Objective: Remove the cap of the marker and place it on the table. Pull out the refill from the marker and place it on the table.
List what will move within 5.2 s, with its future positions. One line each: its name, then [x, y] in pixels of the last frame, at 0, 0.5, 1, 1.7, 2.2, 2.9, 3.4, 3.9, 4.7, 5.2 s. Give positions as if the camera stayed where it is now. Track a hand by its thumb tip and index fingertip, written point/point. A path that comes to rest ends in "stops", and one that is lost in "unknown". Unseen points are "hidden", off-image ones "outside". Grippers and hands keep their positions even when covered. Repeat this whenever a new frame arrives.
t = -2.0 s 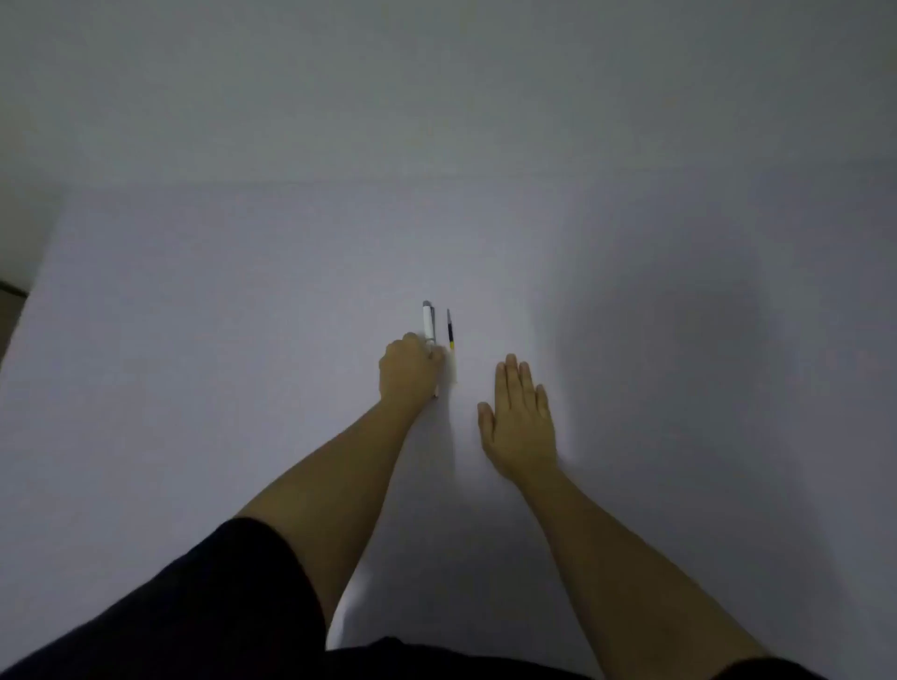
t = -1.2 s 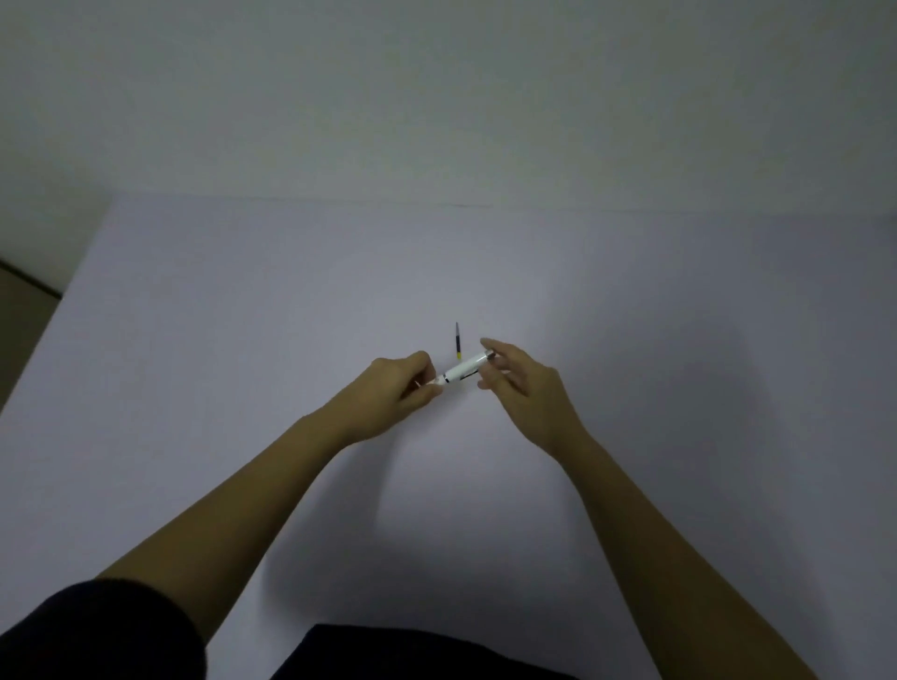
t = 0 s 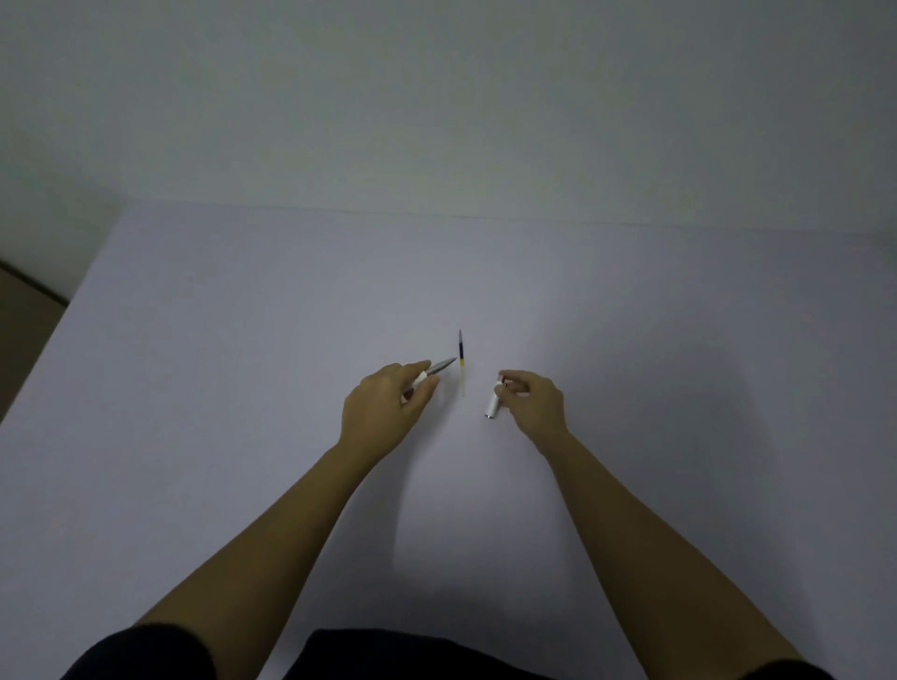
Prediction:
white marker barrel: [418, 381] [423, 374] [423, 367] [442, 374] [443, 379] [440, 376] [444, 375] [443, 370] [442, 360] [432, 365]
silver marker tip section: [442, 365] [447, 356] [458, 354] [479, 380] [483, 386] [493, 384] [484, 386] [495, 379] [496, 368] [505, 325]
left hand: [430, 373]/[427, 356] [436, 363]/[434, 351] [423, 367]/[413, 385] [449, 374]/[445, 383] [445, 378]/[444, 381] [445, 377]/[447, 378] [449, 376]/[454, 373] [447, 371]/[452, 370] [445, 362]/[451, 364] [436, 364]/[452, 364]
right hand: [500, 386]/[501, 375] [500, 391]/[503, 387] [506, 325]/[492, 329] [478, 371]/[477, 368] [484, 370]/[482, 378] [474, 381]/[474, 370] [479, 370]/[479, 374] [475, 383]/[484, 371] [479, 361]/[486, 350] [491, 314]/[494, 307]

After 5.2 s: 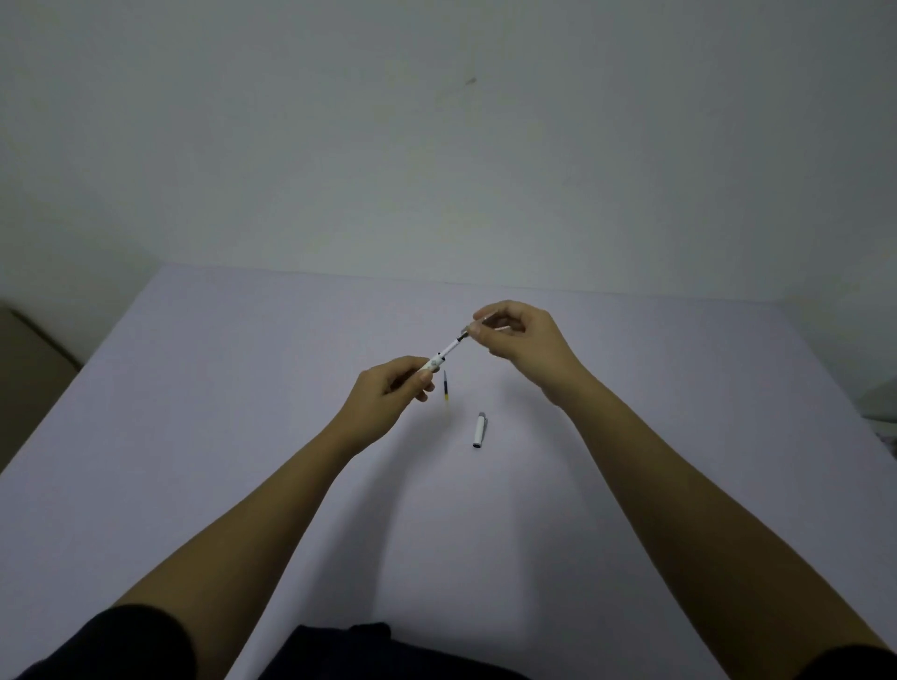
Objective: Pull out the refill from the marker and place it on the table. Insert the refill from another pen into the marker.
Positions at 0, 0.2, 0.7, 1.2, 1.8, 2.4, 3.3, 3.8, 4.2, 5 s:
white marker barrel: [425, 370] [422, 375] [422, 359] [420, 360] [433, 348] [418, 360] [394, 325] [392, 326] [383, 325] [415, 362]
silver marker tip section: [478, 325] [495, 298] [500, 407] [492, 433] stops
white refill with black tip: [448, 348] [441, 352] [440, 329] [438, 326] [449, 318] [467, 309] [454, 384] [457, 393] stops
clear refill with dark ink and yellow band: [446, 397] [446, 397] [446, 397] [446, 397] [446, 397] [446, 397] [446, 397] [446, 396] [428, 386] [463, 313]
left hand: [428, 370]/[440, 371] [422, 376]/[436, 376] [420, 363]/[432, 362] [420, 363]/[429, 362] [432, 352]/[442, 353] [420, 361]/[427, 362] [397, 322]/[401, 325] [395, 323]/[400, 325] [386, 322]/[390, 326] [416, 366]/[421, 367]
right hand: [469, 326]/[471, 321] [488, 301]/[487, 293] [493, 414]/[503, 410] [488, 434]/[499, 434] [466, 336]/[459, 333] [469, 296]/[471, 297] [453, 378]/[462, 385] [442, 381]/[451, 381] [435, 382]/[437, 384] [466, 304]/[467, 305]

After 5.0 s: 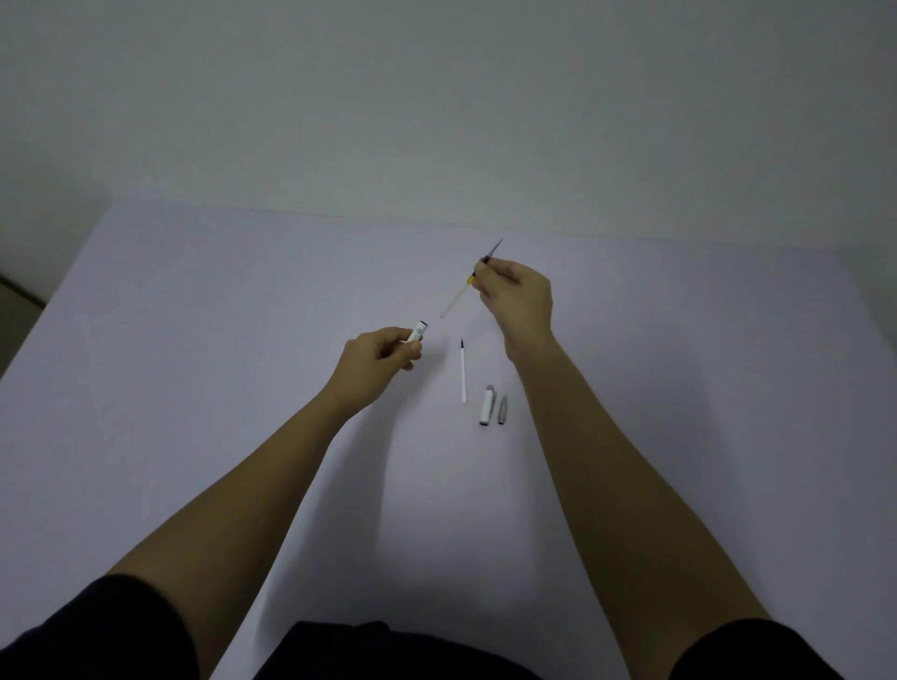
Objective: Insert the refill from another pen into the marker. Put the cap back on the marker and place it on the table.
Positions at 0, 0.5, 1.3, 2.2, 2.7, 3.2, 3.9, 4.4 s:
white marker barrel: [413, 338] [430, 336] [438, 325] [434, 251] [434, 285] [437, 323] [435, 335] [433, 331]
silver marker tip section: [502, 409] [502, 409] [502, 409] [504, 413] [513, 352] [513, 276] [502, 280] [510, 279]
clear refill with dark ink and yellow band: [472, 279] [480, 284] [465, 298] [455, 217] [454, 256] [459, 302] [461, 319] [459, 314]
left hand: [415, 344]/[420, 343] [432, 343]/[438, 344] [439, 330]/[447, 327] [436, 251]/[450, 247] [437, 289]/[447, 284] [438, 329]/[447, 326] [436, 341]/[442, 345] [433, 338]/[441, 340]
right hand: [476, 268]/[477, 267] [486, 272]/[487, 268] [467, 281]/[470, 278] [507, 399]/[518, 396] [510, 347]/[510, 345] [513, 267]/[518, 267] [500, 271]/[507, 268] [510, 268]/[515, 266]

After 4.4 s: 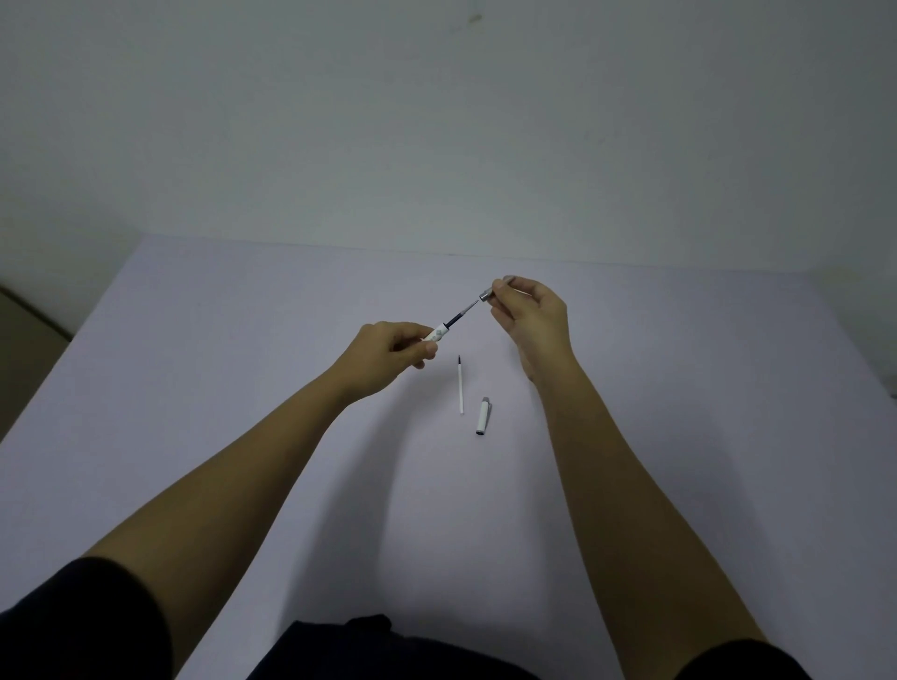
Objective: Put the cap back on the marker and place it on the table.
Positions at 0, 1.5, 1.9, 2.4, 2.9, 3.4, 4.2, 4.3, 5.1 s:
silver marker tip section: [496, 289] [465, 332] [465, 333] [472, 333] [471, 335] [469, 330] [469, 332] [471, 325] [474, 323]
right hand: [497, 281]/[501, 280] [465, 337]/[466, 330] [472, 326]/[470, 333] [467, 335]/[467, 331] [468, 332]/[466, 329] [462, 344]/[466, 313] [467, 331]/[469, 324] [463, 338]/[468, 315] [470, 319]/[470, 313]

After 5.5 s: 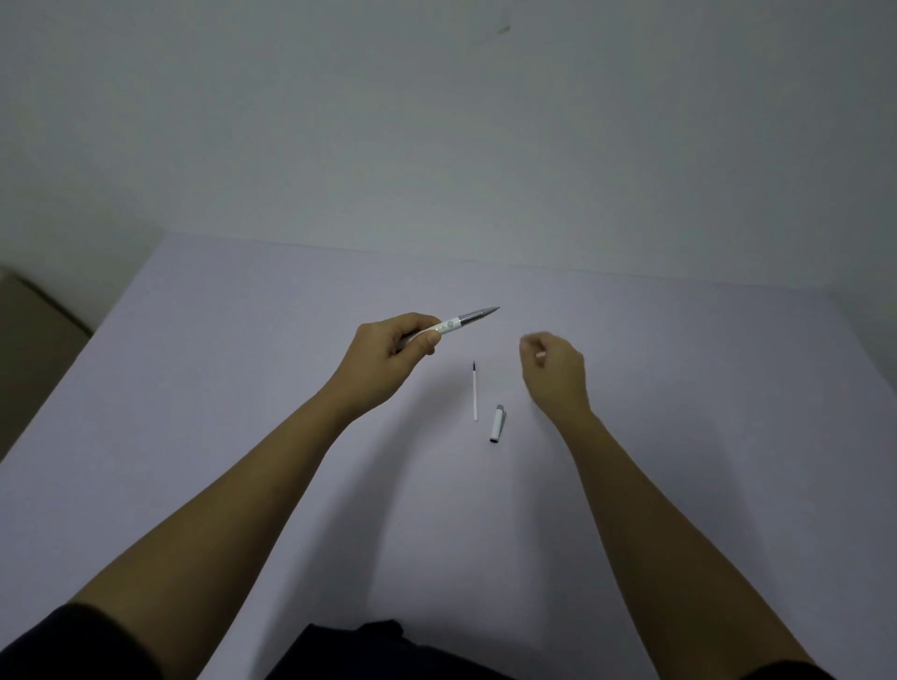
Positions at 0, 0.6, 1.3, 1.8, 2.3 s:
white marker barrel: [432, 331] [428, 346] [430, 361] [439, 354] [447, 368]
white marker cap: [498, 423] [504, 412] [517, 328] [494, 331] [481, 336]
silver marker tip section: [478, 314] [474, 331] [472, 347] hidden hidden
left hand: [432, 330]/[445, 332] [430, 346]/[442, 346] [432, 360]/[442, 361] [440, 350]/[448, 350] [450, 367]/[449, 372]
right hand: [523, 353]/[520, 354] [498, 412]/[505, 413] [513, 327]/[513, 328] [489, 329]/[486, 331] [477, 333]/[471, 341]

